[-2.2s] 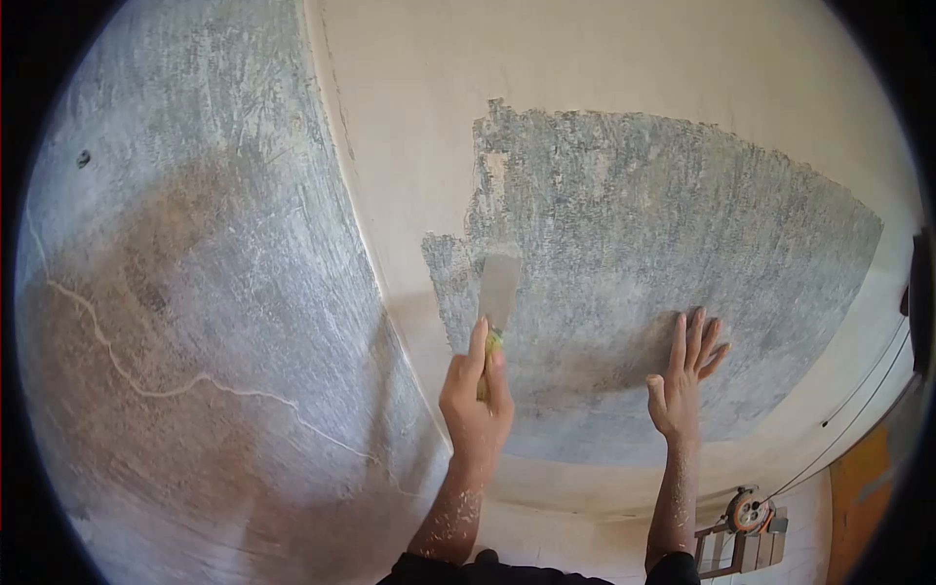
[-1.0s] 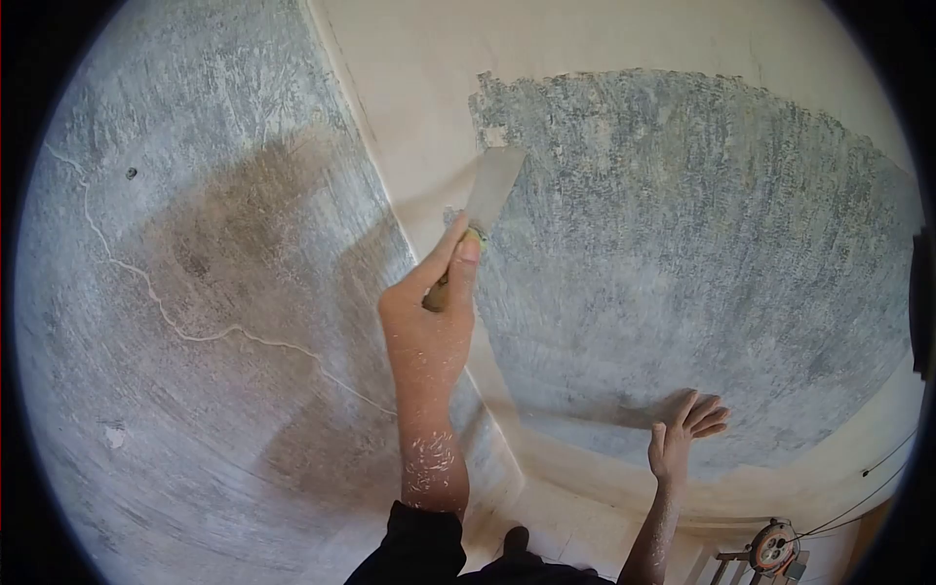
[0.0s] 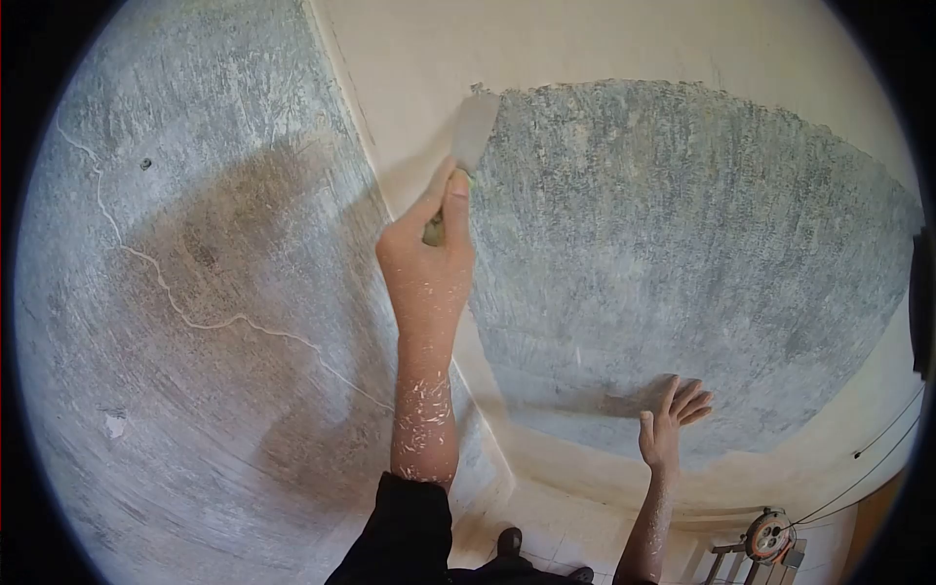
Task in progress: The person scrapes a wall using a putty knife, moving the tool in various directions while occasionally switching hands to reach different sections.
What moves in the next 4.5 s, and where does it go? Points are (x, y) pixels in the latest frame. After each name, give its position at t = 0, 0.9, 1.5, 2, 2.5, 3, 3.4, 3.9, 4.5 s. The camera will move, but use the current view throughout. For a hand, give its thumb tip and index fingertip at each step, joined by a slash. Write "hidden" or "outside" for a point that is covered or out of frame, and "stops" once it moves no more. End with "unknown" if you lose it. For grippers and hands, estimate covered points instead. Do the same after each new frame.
putty knife with yellow-green handle: (462, 165) (453, 155) (455, 193) (521, 231) (481, 171) (476, 227) (472, 197) (518, 359) (549, 230)
left hand: (463, 202)/(448, 184) (460, 177)/(444, 165) (455, 217)/(443, 200) (524, 258)/(512, 230) (480, 195)/(465, 172) (473, 248)/(462, 220) (470, 224)/(462, 195) (520, 385)/(514, 361) (551, 254)/(540, 221)

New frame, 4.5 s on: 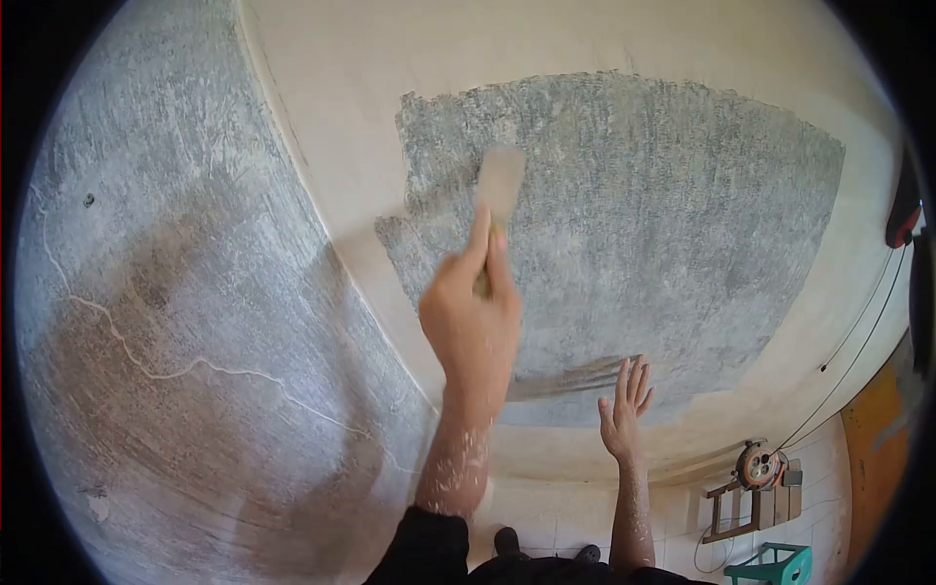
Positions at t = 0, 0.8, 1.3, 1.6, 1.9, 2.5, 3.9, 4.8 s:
putty knife with yellow-green handle: (494, 218) (492, 211) (526, 351) (537, 327) (563, 244) (538, 155) (471, 246) (445, 301)
left hand: (500, 239)/(484, 211) (506, 244)/(478, 212) (514, 367)/(532, 361) (517, 357)/(535, 350) (454, 374)/(449, 359) (429, 371)/(404, 352) (432, 374)/(406, 351) (439, 387)/(416, 361)

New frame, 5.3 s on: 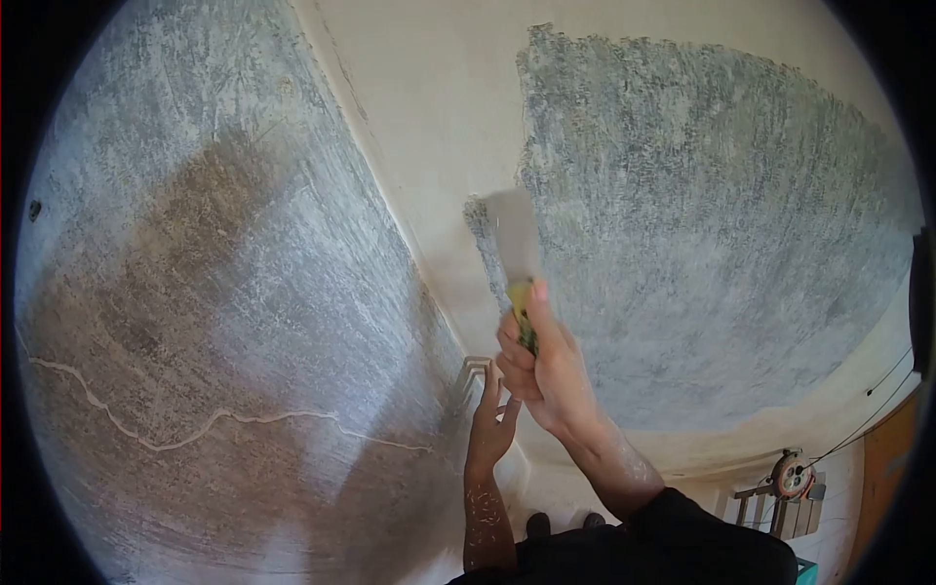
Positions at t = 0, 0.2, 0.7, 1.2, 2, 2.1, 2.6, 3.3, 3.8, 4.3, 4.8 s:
putty knife with yellow-green handle: (521, 279) (512, 254) (517, 235) (501, 264) (500, 254) (512, 303) (498, 292) (487, 281) (490, 284) (471, 252) (477, 277)
right hand: (546, 288)/(518, 342) (539, 269)/(507, 326) (543, 251)/(504, 310) (524, 272)/(487, 328) (473, 298)/(496, 323) (480, 319)/(500, 345) (469, 321)/(494, 343) (450, 308)/(467, 327) (458, 306)/(481, 329) (436, 278)/(462, 302) (448, 297)/(468, 320)

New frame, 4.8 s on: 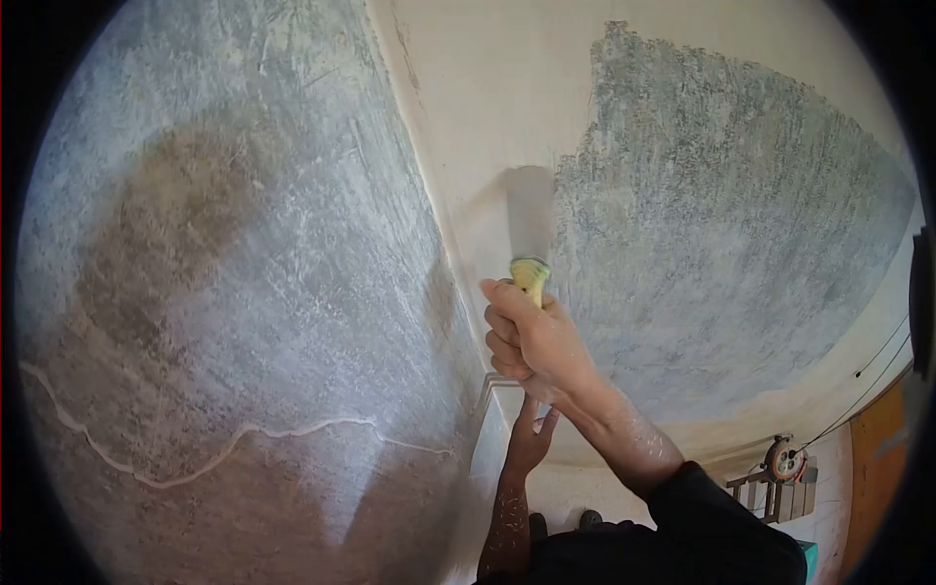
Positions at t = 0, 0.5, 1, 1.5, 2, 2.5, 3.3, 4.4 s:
putty knife with yellow-green handle: (529, 260) (549, 266) (565, 261) (562, 265) (561, 274) (562, 285) (588, 263) (598, 233)
left hand: (554, 411)/(532, 382) (557, 415)/(540, 385) (555, 413)/(546, 395) (551, 411)/(545, 395) (549, 410)/(541, 390) (548, 414)/(515, 382) (539, 403)/(502, 376) (543, 408)/(510, 381)
right hand: (498, 282)/(520, 306) (508, 291)/(532, 316) (519, 291)/(542, 315) (516, 291)/(539, 313) (517, 296)/(544, 319) (519, 297)/(544, 320) (546, 287)/(577, 318) (558, 253)/(588, 284)

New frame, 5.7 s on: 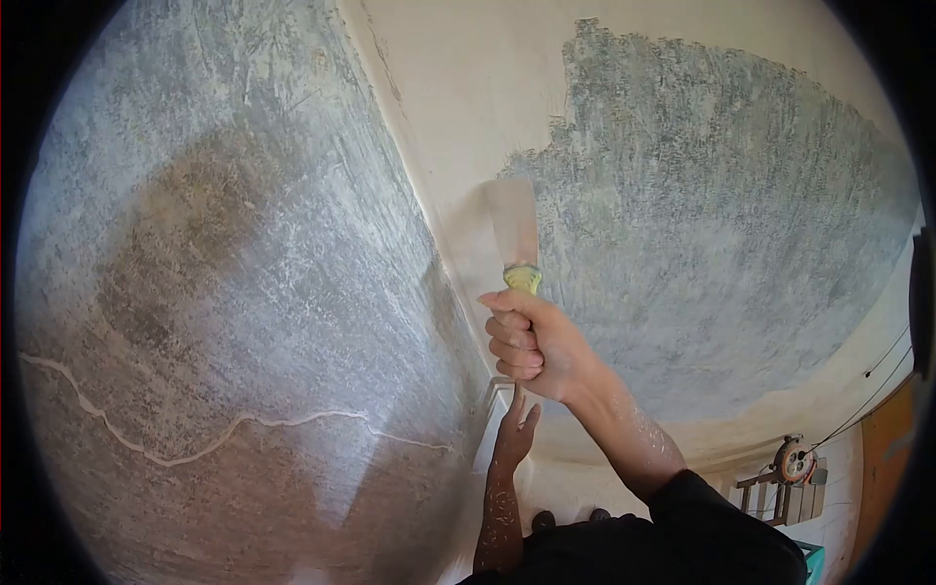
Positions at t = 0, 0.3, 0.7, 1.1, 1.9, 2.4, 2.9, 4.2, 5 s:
putty knife with yellow-green handle: (522, 266) (541, 263) (532, 273) (523, 255) (525, 258) (518, 244) (516, 225) (513, 233) (539, 258)
left hand: (536, 407)/(526, 385) (533, 408)/(515, 385) (527, 410)/(514, 387) (529, 409)/(505, 382) (538, 407)/(503, 376) stops
right hand: (493, 290)/(534, 322) (569, 264)/(540, 312) (559, 280)/(528, 329) (557, 260)/(524, 312) (555, 265)/(522, 317) (553, 252)/(519, 302) (554, 245)/(517, 296) (545, 236)/(508, 290) (564, 250)/(531, 302)

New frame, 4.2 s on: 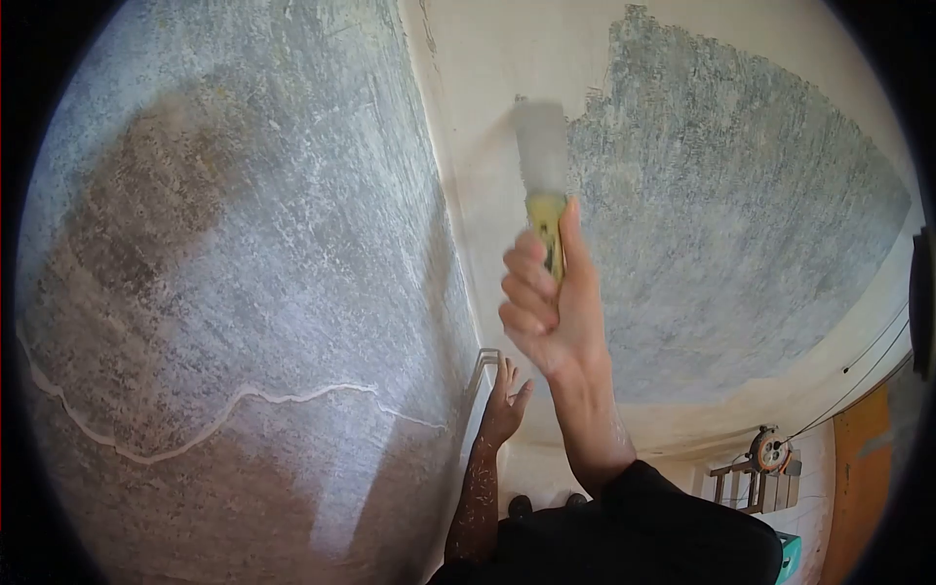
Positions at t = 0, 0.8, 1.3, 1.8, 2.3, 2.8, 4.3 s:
putty knife with yellow-green handle: (546, 196) (568, 224) (573, 210) (588, 204) (598, 205) (603, 189) (549, 191)
left hand: (530, 381)/(500, 352) (529, 385)/(501, 353) (527, 390)/(503, 355) (518, 391)/(492, 362) (528, 395)/(504, 368) (531, 402)/(507, 378) (559, 236)/(541, 187)
right hand: (575, 202)/(539, 253) (591, 219)/(560, 267) (598, 223)/(572, 270) (614, 210)/(593, 258) (627, 216)/(603, 265) (633, 204)/(614, 252) (731, 354)/(750, 338)

